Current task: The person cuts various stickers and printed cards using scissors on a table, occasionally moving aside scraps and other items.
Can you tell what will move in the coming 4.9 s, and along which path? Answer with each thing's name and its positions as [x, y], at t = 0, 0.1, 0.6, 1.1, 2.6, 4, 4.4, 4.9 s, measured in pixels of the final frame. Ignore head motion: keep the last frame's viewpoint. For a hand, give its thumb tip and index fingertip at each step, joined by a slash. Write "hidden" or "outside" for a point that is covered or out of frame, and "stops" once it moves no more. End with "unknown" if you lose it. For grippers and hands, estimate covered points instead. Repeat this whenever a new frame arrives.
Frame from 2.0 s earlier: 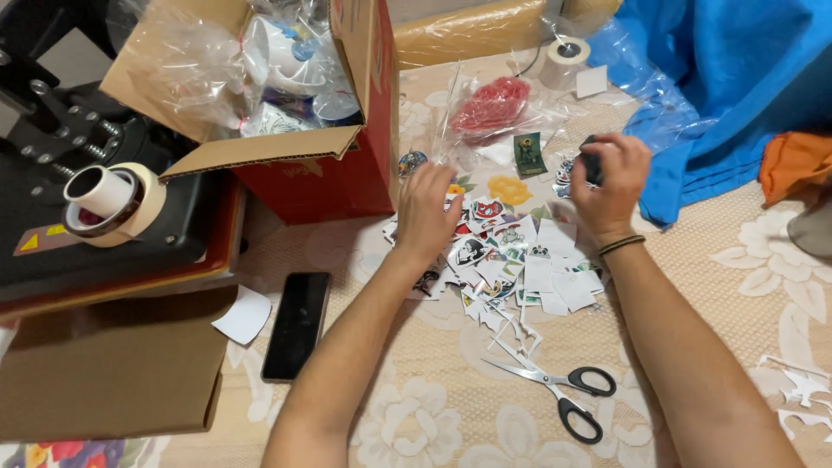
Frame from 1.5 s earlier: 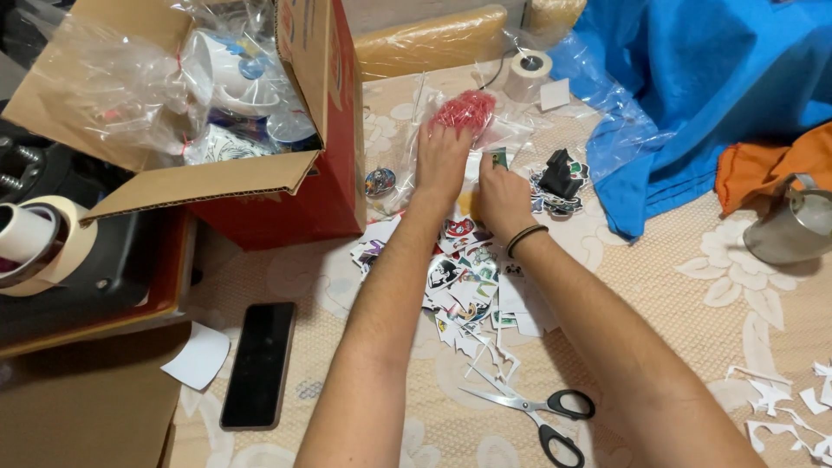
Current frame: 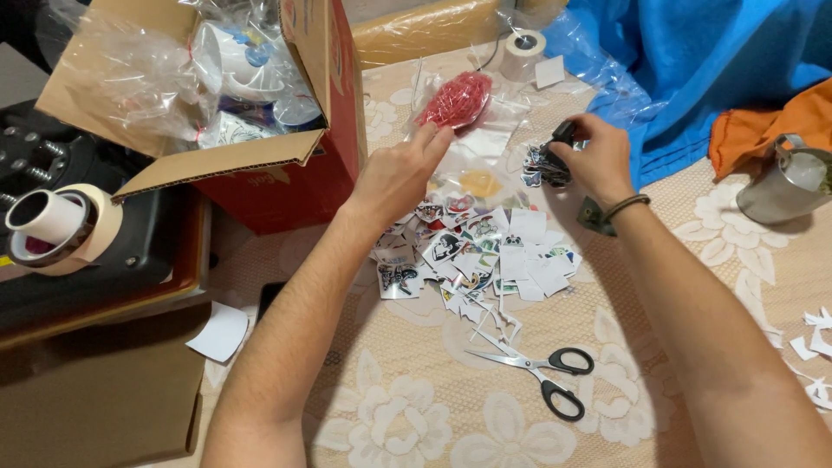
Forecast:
black plastic stand: [563, 137] [590, 151] [654, 200] stops
clear plastic bag: [468, 175] [469, 177] [457, 181] [437, 180] [464, 205] [504, 204] [436, 207] [411, 207]
bunch of trimmed stickers: [542, 165] [542, 165] [542, 165] [542, 165] [531, 159] [509, 225] [407, 210] [399, 198]
left hand: [410, 161]/[443, 131] [423, 152]/[439, 143] [435, 141]/[436, 138] [470, 163]/[401, 92] [424, 178]/[444, 148] [468, 214]/[498, 154] [493, 237]/[527, 181] [522, 239]/[541, 232]
right hand: [551, 145]/[564, 125] [578, 147]/[594, 132] [524, 181]/[552, 127] [437, 163]/[427, 126] [544, 183]/[531, 138] [521, 223]/[521, 194] [491, 230]/[476, 221] [437, 176]/[427, 171]

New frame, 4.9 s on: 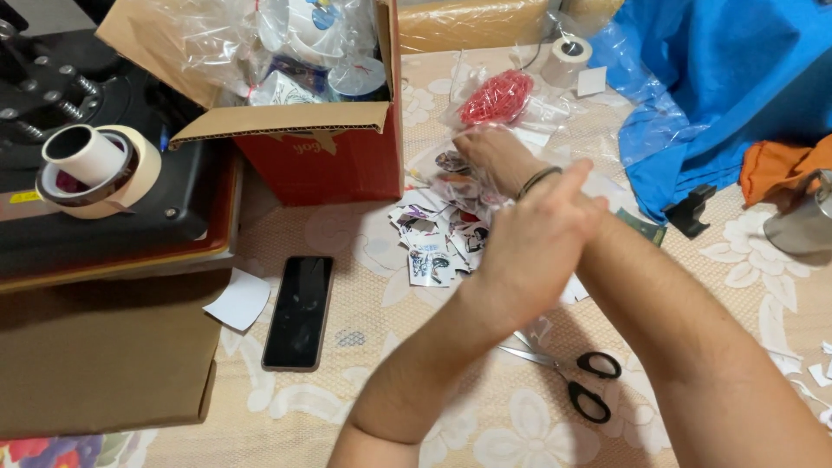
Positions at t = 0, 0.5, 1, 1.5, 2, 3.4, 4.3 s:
green printed card: [643, 229] [643, 229] [643, 229] [643, 229] [643, 229] [640, 199] hidden
clear plastic bag: [478, 175] [544, 169] [535, 169] [539, 186] [553, 175] [553, 193] [533, 220]
left hand: [584, 216]/[602, 212] [491, 174]/[517, 112] [491, 164]/[516, 111] [498, 177]/[529, 144] [515, 185]/[535, 147] [500, 205]/[543, 149] [494, 198]/[528, 160]
right hand: [476, 160]/[467, 153] [587, 109]/[580, 108] [559, 190]/[561, 175] [570, 170]/[572, 155] [535, 221]/[524, 222] [660, 222]/[645, 207] [522, 218]/[536, 168]

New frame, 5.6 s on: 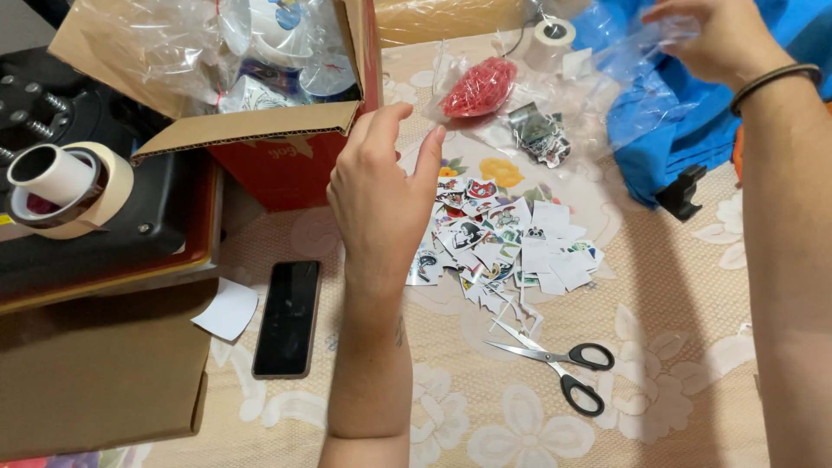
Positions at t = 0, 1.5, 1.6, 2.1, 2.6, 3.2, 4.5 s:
black plastic stand: [680, 192] [680, 192] [686, 191] [709, 188] [555, 129] [564, 144] [564, 144]
black-handled scissors: [553, 359] [553, 359] [553, 359] [553, 359] [553, 359] [553, 359] [583, 370]
red cartoon sticker: [481, 190] [481, 190] [481, 190] [481, 190] [481, 190] [510, 194] [523, 291]
left hand: [437, 132]/[410, 112] [498, 222]/[480, 187] [526, 220]/[509, 199] [573, 213]/[557, 185] [477, 211]/[486, 204] [504, 199]/[503, 188] [528, 292]/[529, 300]

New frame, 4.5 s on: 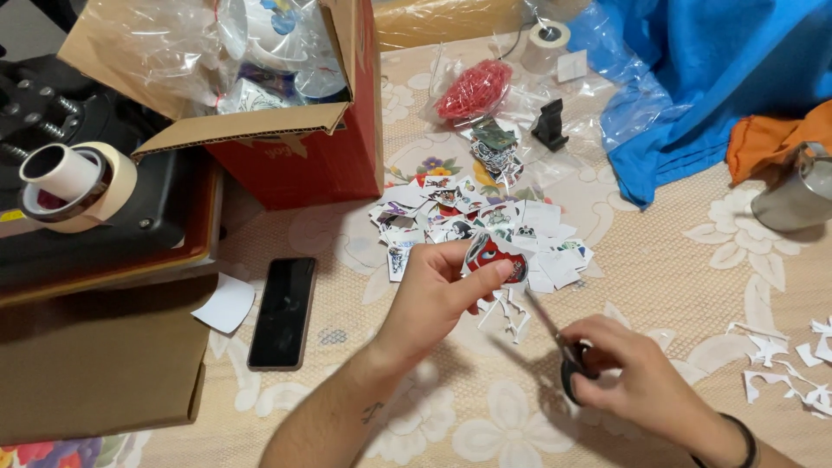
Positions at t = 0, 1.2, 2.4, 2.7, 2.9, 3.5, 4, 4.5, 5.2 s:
black-handled scissors: [564, 346] [542, 299] [547, 305] [546, 305] [561, 296] [566, 291] [565, 293] [558, 308] [556, 321]
red cartoon sticker: [497, 259] [509, 251] [504, 261] [499, 259] [524, 247] [533, 250] [531, 253] [515, 258] [503, 270]
left hand: [510, 269]/[512, 278] [524, 256]/[508, 272] [524, 270]/[506, 282] [523, 270]/[510, 278] [543, 268]/[535, 276] [540, 264]/[535, 276] [535, 269]/[517, 283] [519, 276]/[505, 276] [507, 282]/[500, 277]
right hand: [570, 379]/[557, 346] [502, 312]/[530, 320] [506, 318]/[529, 327] [509, 319]/[532, 325] [518, 309]/[543, 319] [521, 305]/[535, 297] [520, 311]/[545, 313] [517, 320]/[541, 327] [528, 343]/[552, 350]

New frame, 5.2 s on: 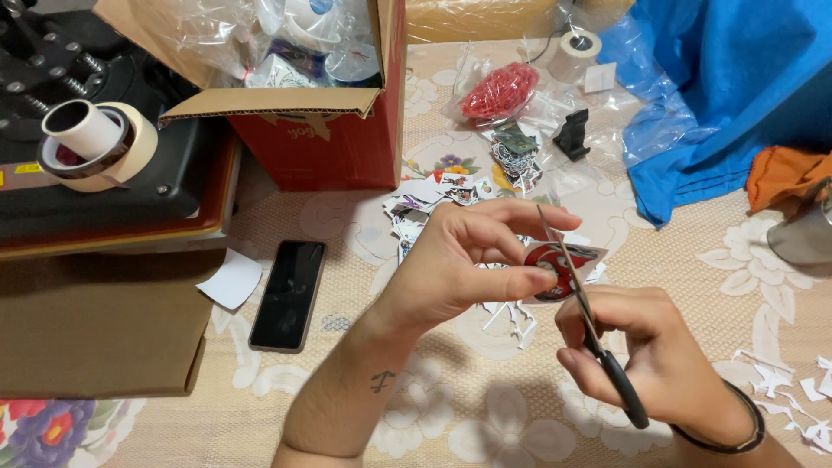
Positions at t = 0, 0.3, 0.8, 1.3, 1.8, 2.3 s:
black-handled scissors: [589, 328] [585, 328] [583, 322] [584, 318] [586, 314] [596, 306]
left hand: [551, 283]/[545, 277] [551, 277]/[549, 272] [556, 280]/[555, 274] [561, 279]/[559, 278] [565, 281]/[562, 279] [575, 284]/[569, 281]
right hand: [558, 347]/[582, 357] [558, 350]/[585, 362] [558, 347]/[579, 353] [555, 343]/[577, 350] [555, 340]/[580, 348] [556, 330]/[576, 339]

